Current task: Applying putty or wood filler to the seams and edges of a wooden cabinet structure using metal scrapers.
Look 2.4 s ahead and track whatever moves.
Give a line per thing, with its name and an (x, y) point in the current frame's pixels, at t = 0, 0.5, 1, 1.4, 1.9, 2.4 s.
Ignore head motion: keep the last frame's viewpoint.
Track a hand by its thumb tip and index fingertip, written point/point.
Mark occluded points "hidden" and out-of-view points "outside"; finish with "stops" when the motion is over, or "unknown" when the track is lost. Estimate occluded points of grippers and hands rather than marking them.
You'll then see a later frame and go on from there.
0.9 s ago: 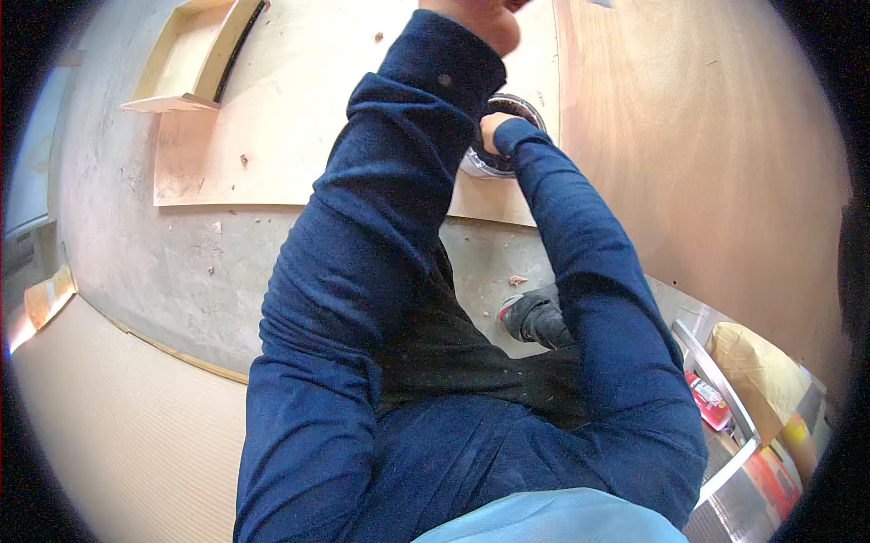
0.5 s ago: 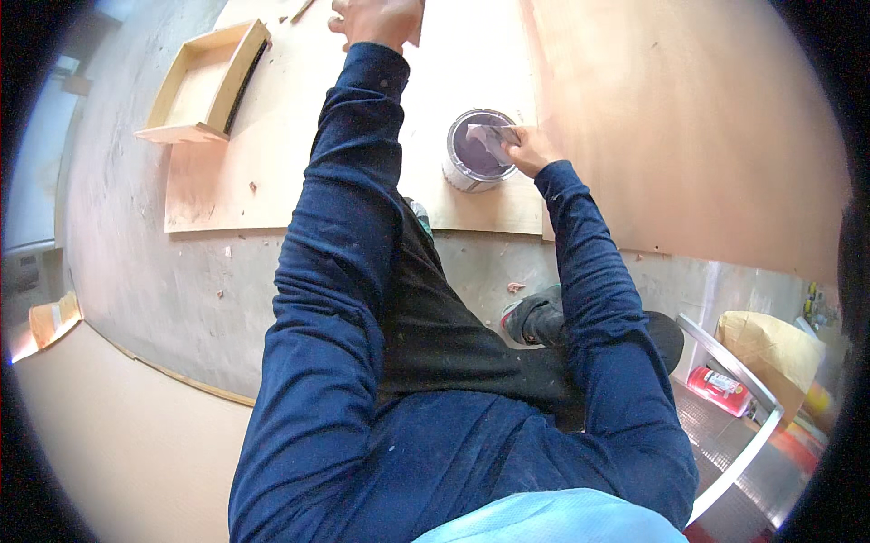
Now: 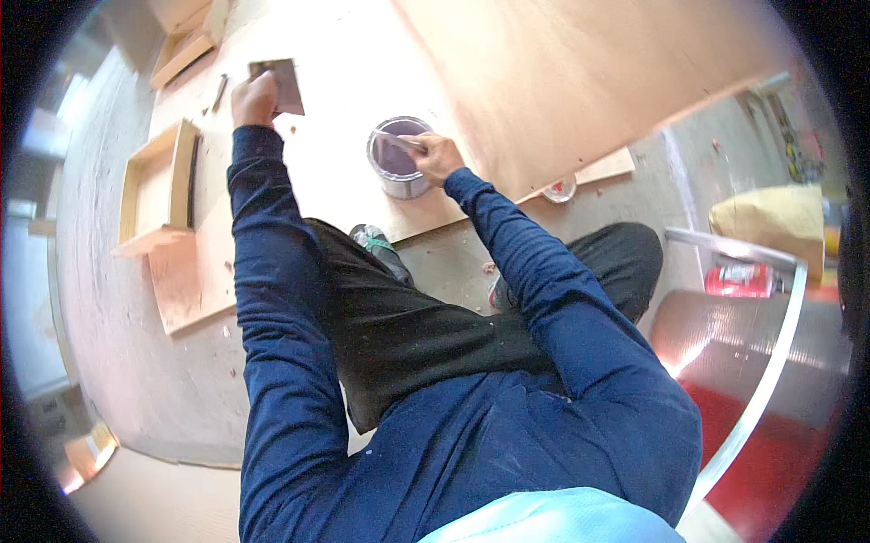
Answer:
dark metal scraper: (279, 86) (333, 109) (365, 92) (366, 83) (367, 71) (334, 53)
putty-coated metal scraper: (402, 144) (405, 111) (384, 97) (395, 93) (410, 74) (452, 72)
left hand: (268, 73)/(275, 76) (321, 93)/(331, 91) (347, 83)/(368, 76) (346, 75)/(352, 66) (352, 66)/(355, 57) (307, 62)/(310, 45)
right hand: (412, 151)/(404, 139) (416, 121)/(410, 104) (397, 108)/(381, 80) (406, 99)/(388, 72) (426, 92)/(411, 69) (474, 75)/(467, 64)

